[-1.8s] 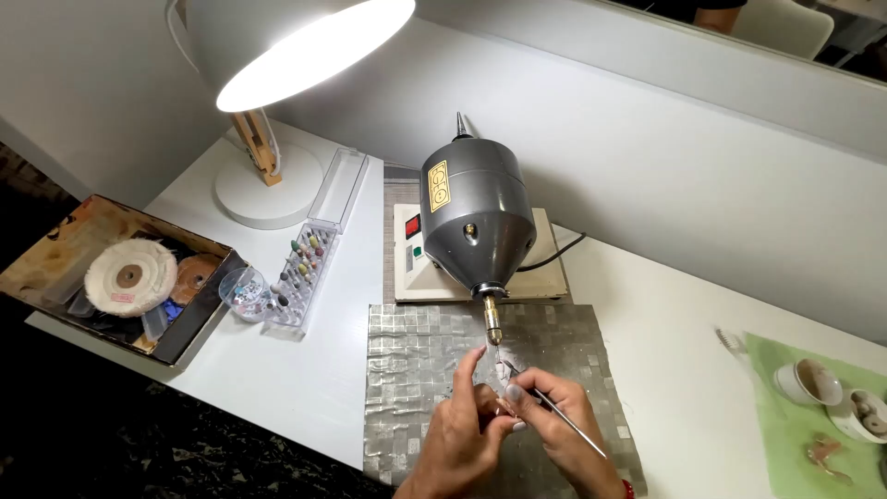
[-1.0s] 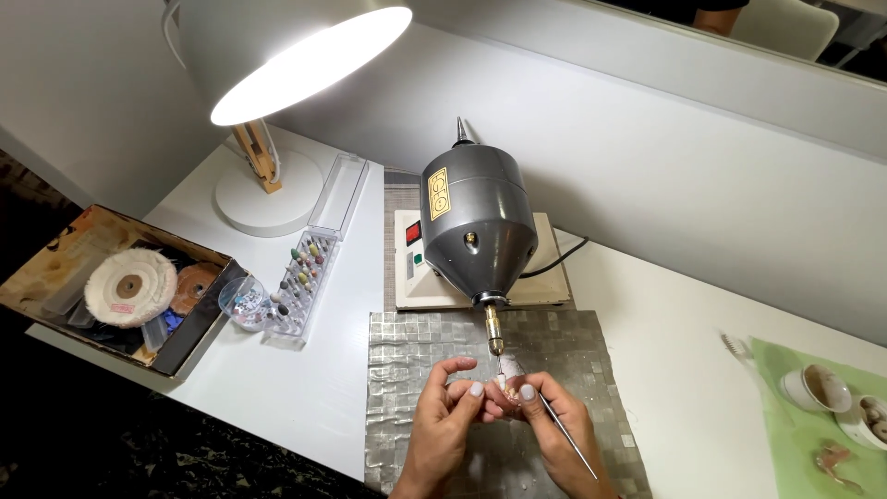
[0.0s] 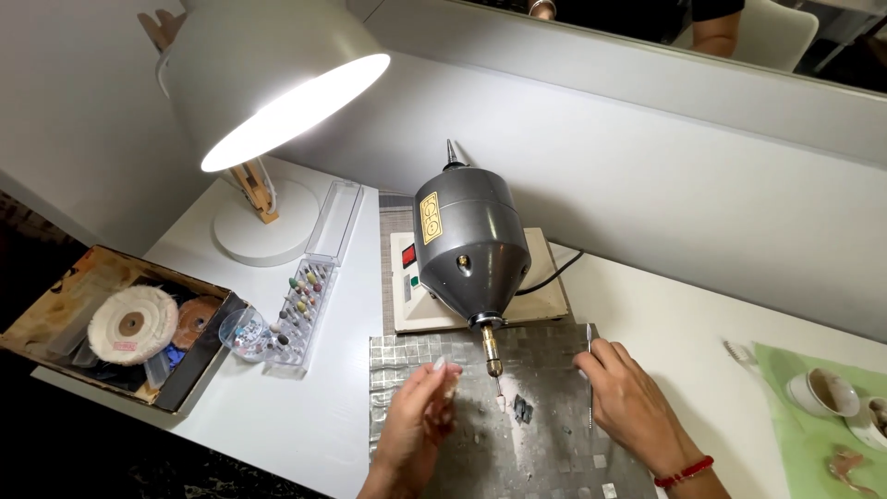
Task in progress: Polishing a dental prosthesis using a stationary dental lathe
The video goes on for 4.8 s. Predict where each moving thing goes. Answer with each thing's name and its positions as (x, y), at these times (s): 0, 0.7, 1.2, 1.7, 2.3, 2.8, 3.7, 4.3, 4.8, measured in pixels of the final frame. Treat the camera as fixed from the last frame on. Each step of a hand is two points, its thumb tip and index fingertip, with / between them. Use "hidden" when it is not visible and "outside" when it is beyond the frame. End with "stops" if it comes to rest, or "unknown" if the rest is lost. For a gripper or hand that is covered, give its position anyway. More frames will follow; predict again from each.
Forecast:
pink dental prosthesis: (445, 399) (463, 413) (476, 423) (506, 413) (391, 248) (399, 265) (494, 399) (540, 429) (533, 424)
thin metal dental instrument: (590, 374) (620, 372) stops
left hand: (445, 368)/(459, 376) (418, 313)/(402, 254) (441, 374)/(474, 396) (501, 408)/(514, 398) (424, 238)/(387, 230) (434, 246)/(386, 244) (501, 412)/(502, 386) (537, 437)/(537, 415) (533, 432)/(529, 409)
right hand: (610, 378)/(583, 371) (583, 366)/(559, 343) (513, 423)/(503, 396) (505, 419)/(511, 416) (511, 214)/(491, 185) (528, 227)/(501, 189) (547, 376)/(529, 358) (559, 438)/(555, 431) (547, 437)/(535, 346)

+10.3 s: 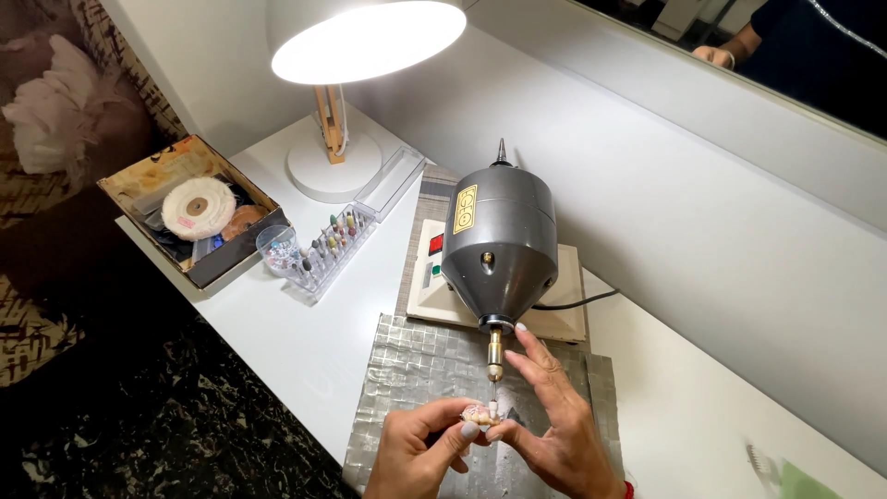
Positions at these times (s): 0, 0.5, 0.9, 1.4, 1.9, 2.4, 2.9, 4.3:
pink dental prosthesis: (480, 414) (475, 413) (477, 416) (477, 415) (490, 421) stops
left hand: (475, 424)/(487, 411) (473, 421)/(482, 409) (476, 429)/(485, 409) (475, 428)/(484, 408) (482, 428)/(495, 413) (489, 423)/(501, 412) (493, 426)/(506, 420) (489, 430)/(497, 414)
right hand: (483, 429)/(506, 355) (479, 425)/(505, 355) (483, 426)/(506, 356) (483, 422)/(506, 358) (493, 443)/(508, 362) stops

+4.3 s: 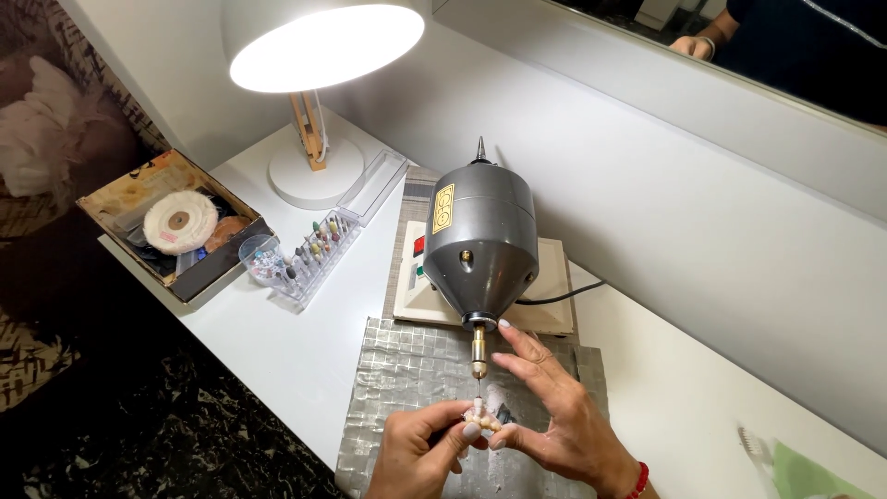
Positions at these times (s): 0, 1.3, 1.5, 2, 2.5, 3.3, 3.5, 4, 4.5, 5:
right hand: (485, 440)/(491, 358) (489, 438)/(493, 359) (489, 436)/(492, 358) (483, 431)/(493, 356) (488, 430)/(493, 359) (481, 428)/(492, 360) (479, 427)/(491, 362) (493, 429)/(495, 361) (473, 425)/(490, 362) (486, 435)/(493, 361)

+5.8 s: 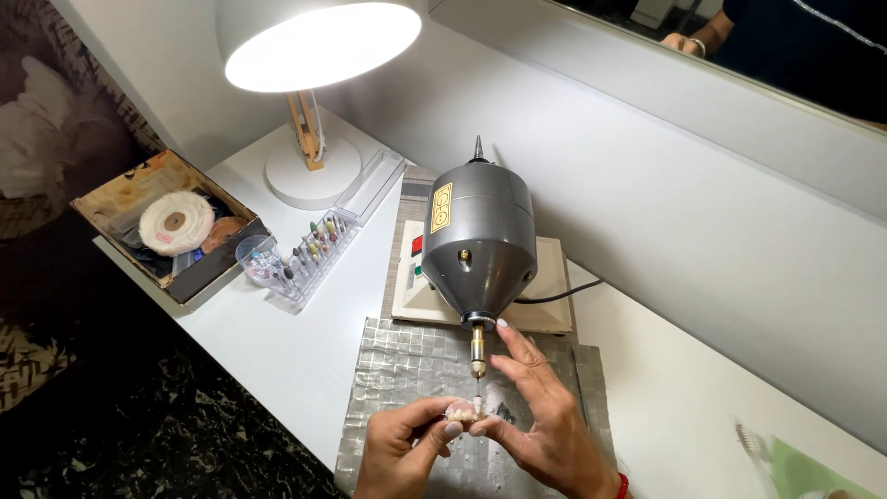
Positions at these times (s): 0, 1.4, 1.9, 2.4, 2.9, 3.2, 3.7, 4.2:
pink dental prosthesis: (463, 412) (489, 422) stops
left hand: (458, 422)/(469, 408) (486, 426)/(495, 423) (485, 424)/(495, 421) (487, 425)/(496, 419) (487, 425)/(494, 421) (480, 423)/(490, 418) (481, 423)/(489, 423) (486, 421)/(495, 425)
right hand: (470, 426)/(489, 362) (489, 445)/(493, 361) (490, 441)/(492, 361) (492, 444)/(494, 361) (491, 441)/(491, 362) stops

